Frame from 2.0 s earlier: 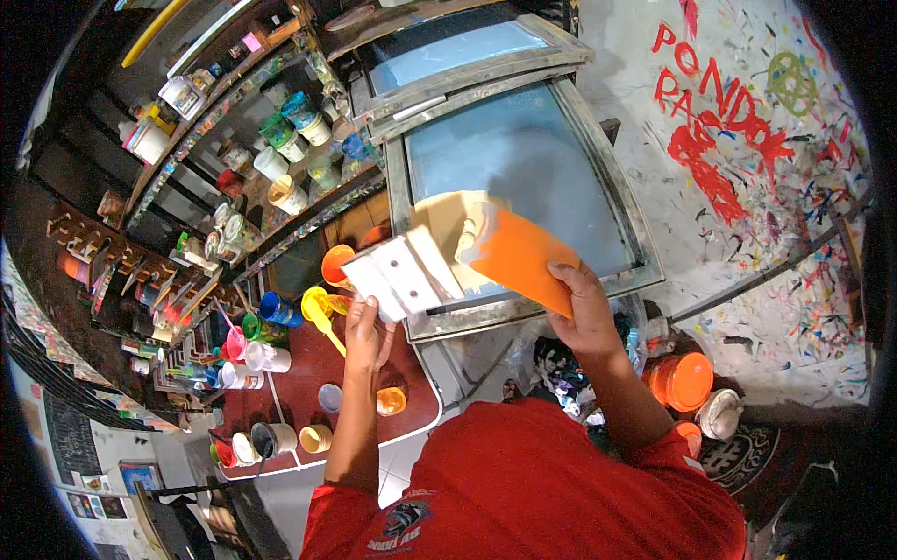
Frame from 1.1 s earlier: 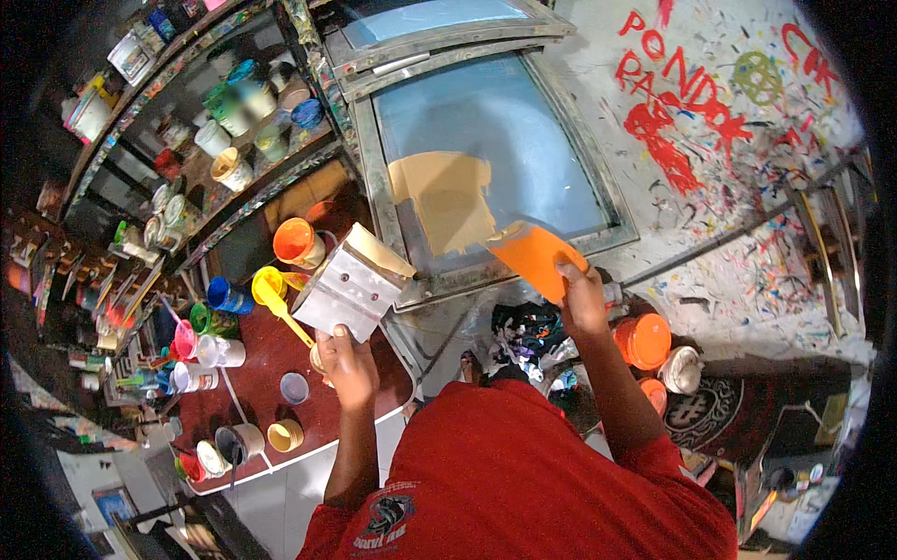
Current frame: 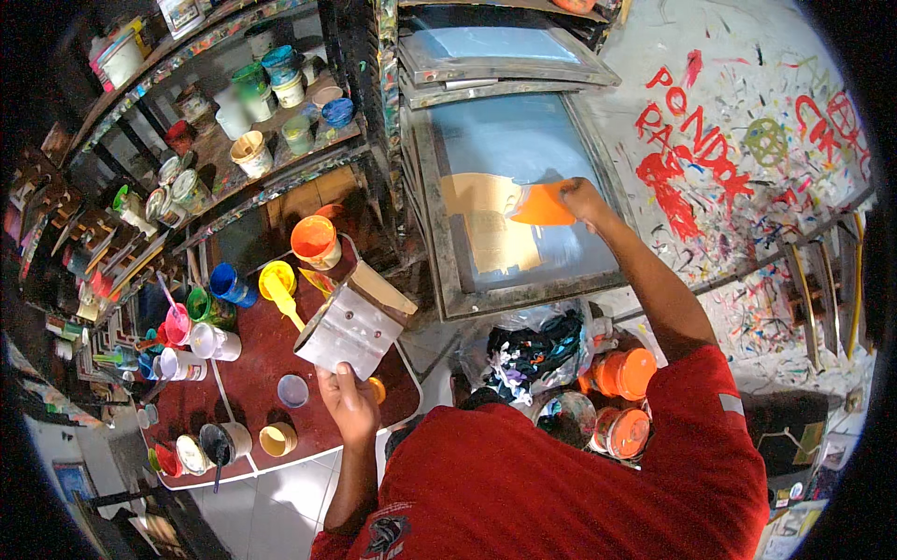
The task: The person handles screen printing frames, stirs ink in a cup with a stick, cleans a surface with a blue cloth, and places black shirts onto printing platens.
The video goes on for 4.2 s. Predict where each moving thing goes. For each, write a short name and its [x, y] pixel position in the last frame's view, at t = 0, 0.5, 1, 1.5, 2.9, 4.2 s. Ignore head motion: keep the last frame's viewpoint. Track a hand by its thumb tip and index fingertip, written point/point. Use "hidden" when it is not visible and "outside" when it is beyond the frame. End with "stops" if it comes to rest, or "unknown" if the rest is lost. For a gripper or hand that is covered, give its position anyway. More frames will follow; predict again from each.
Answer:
orange plastic scraper: [541, 204] [490, 192] [478, 189] [476, 190] [495, 231] [539, 172]
small metal-handled squeegee: [356, 322] [379, 333] [387, 333] [387, 331] [319, 337] [441, 290]
left hand: [341, 365]/[339, 349] [369, 375]/[360, 356] [378, 377]/[369, 357] [380, 375]/[369, 354] [309, 375]/[311, 358] [441, 327]/[432, 302]
right hand: [562, 193]/[557, 196] [504, 176]/[498, 176] [493, 179]/[480, 176] [492, 181]/[480, 175] [518, 223]/[513, 221] [567, 178]/[554, 169]

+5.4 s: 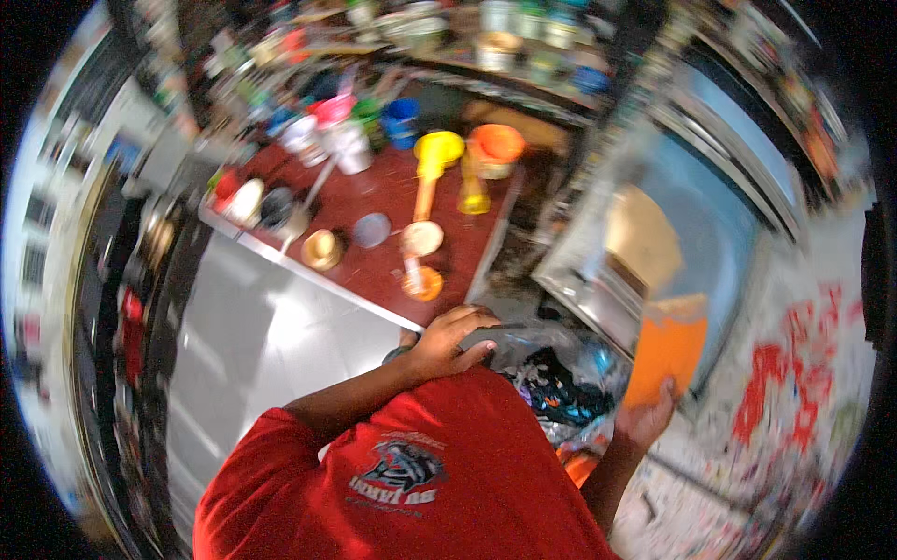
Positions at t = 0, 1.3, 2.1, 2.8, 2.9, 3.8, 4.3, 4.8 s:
orange plastic scraper: [667, 350] [340, 273] [284, 240] [273, 233] [272, 237] [353, 312] [338, 337] [274, 378]
tan ink cup: [322, 249] [316, 252] [216, 229] [201, 236] [202, 237] [185, 290] [179, 200] [217, 177]
left hand: [487, 345]/[491, 321] [339, 277]/[326, 249] [254, 256]/[243, 217] [237, 260]/[227, 222] [237, 262]/[228, 225] [206, 302]/[201, 293] [193, 209]/[188, 200] [228, 195]/[223, 178]
right hand: [662, 378]/[669, 354] [337, 293]/[348, 285] [288, 265]/[288, 248] [272, 262]/[285, 249] [271, 266]/[282, 253] [345, 337]/[361, 332] [332, 340]/[343, 339] [263, 383]/[274, 384]

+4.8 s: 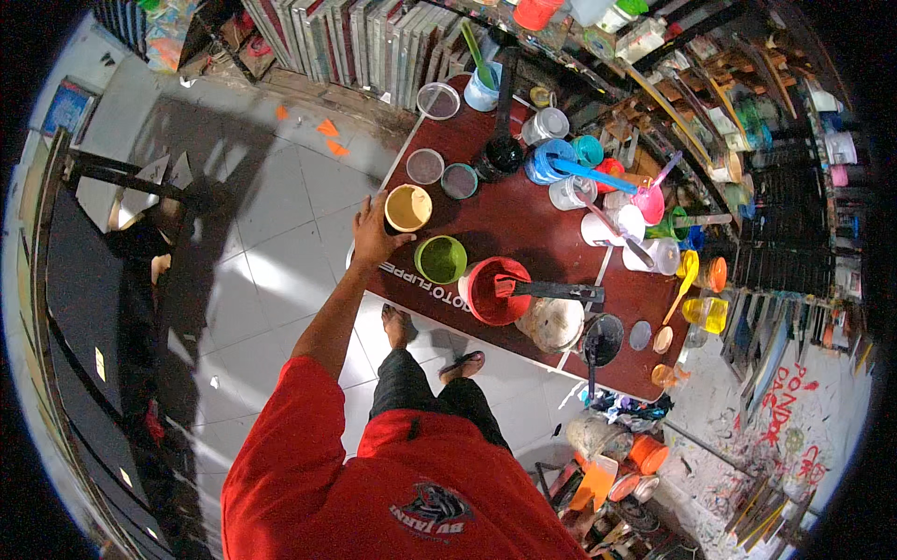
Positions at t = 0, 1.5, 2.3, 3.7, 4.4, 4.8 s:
orange plastic scraper: [594, 483] [559, 501] [565, 488] [540, 519] [542, 510] [545, 514]
small clear lid: [425, 167] [422, 147] [414, 205] [435, 149] stops
left hand: [408, 235]/[386, 193] [431, 156]/[420, 131] [415, 224]/[413, 191] [422, 111]/[402, 103] [397, 153]/[394, 129] [408, 115]/[405, 115]
right hand: [593, 492]/[587, 486] [557, 514]/[554, 507] [560, 503]/[561, 496] [530, 532]/[530, 527] [534, 525]/[532, 519] [539, 529]/[537, 523]

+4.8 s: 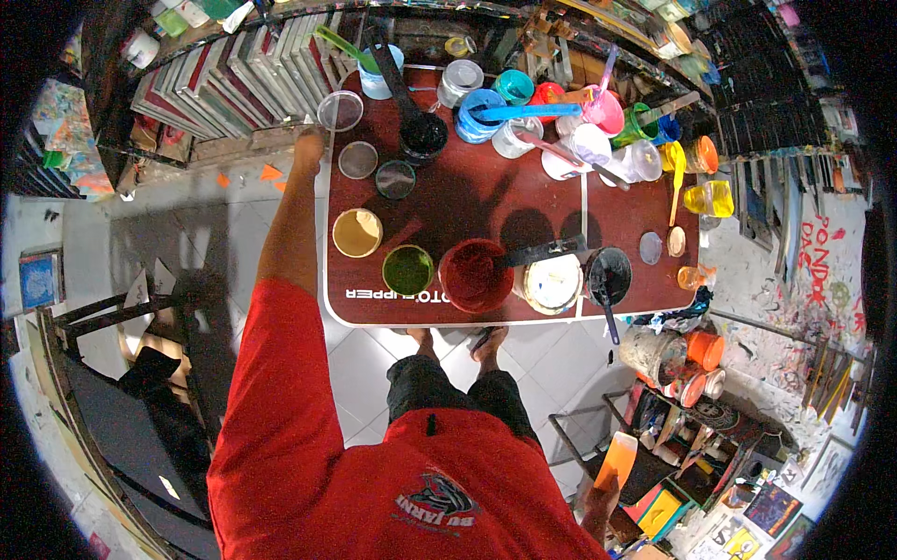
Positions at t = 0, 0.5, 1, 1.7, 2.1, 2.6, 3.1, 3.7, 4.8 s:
orange plastic scraper: [617, 461] [621, 468] [619, 438] [609, 465] [615, 430] [654, 389] [649, 436] [636, 451] [662, 422]
tan ink-stained lid: [677, 241] [677, 241] [677, 241] [677, 241] [677, 241] [677, 241] [677, 241] [676, 240] [740, 350]
larger clear lid: [339, 111] [332, 110] [331, 189] [370, 122] stops
left hand: [326, 134]/[324, 135] [318, 127]/[317, 125] [312, 210]/[309, 201] [306, 153]/[308, 148] [269, 289]/[283, 285] [423, 384]/[416, 384] [667, 276]/[662, 243] [665, 252]/[669, 217] [726, 363]/[723, 302]
right hand: [615, 477]/[612, 471] [611, 483]/[615, 475] [621, 455]/[617, 449] [597, 481]/[596, 476] [613, 447]/[610, 439] [650, 404]/[650, 394] [647, 449]/[645, 442] [635, 463]/[633, 457] [665, 424]/[661, 419]

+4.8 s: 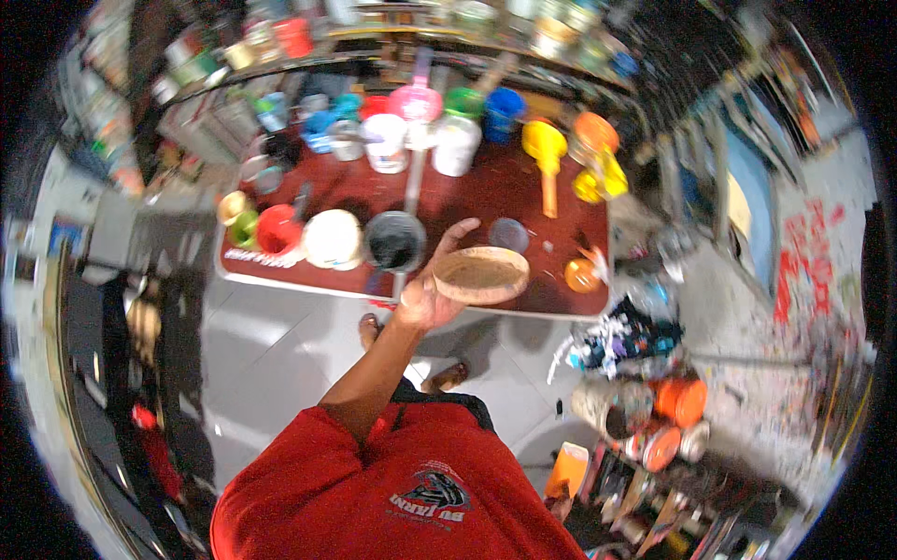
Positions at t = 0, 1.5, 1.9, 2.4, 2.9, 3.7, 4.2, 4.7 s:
orange plastic scraper: [568, 470] [447, 449] [448, 451] [490, 390] [552, 409] [814, 319] [810, 130] [786, 94]
tan ink-stained lid: [481, 274] [244, 207] [226, 202] stops
left hand: [429, 282]/[473, 222] [261, 212]/[254, 179] [235, 190]/[221, 174] [195, 217]/[225, 208] [451, 362]/[459, 354] [561, 287]/[559, 273] [592, 330]/[586, 319] [617, 377]/[604, 370]
right hand: [570, 474]/[567, 467] [466, 466]/[464, 457] [461, 469]/[460, 460] [481, 416]/[489, 407] [548, 433]/[552, 419] [809, 345]/[809, 333] [817, 148]/[816, 145] [791, 100]/[790, 102]

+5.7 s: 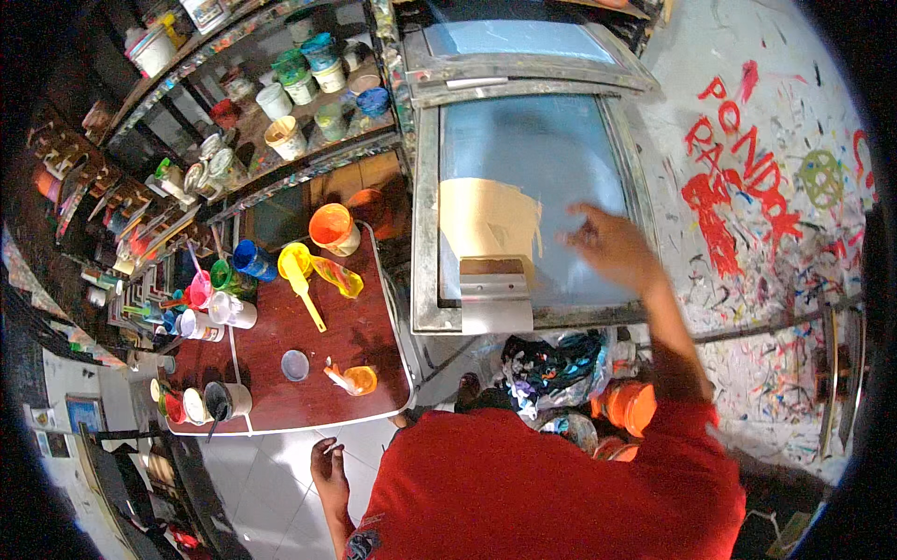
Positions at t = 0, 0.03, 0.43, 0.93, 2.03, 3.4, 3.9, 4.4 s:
small metal-handled squeegee: [495, 294] [495, 294] [495, 294] [508, 276] [719, 324] hidden hidden hidden
left hand: [338, 448]/[334, 441] [337, 447]/[333, 440] [328, 424]/[326, 413] unknown
right hand: [568, 231]/[575, 207] [562, 264]/[575, 238] [502, 287]/[536, 267] [532, 252]/[541, 256] [714, 311]/[715, 282] unknown

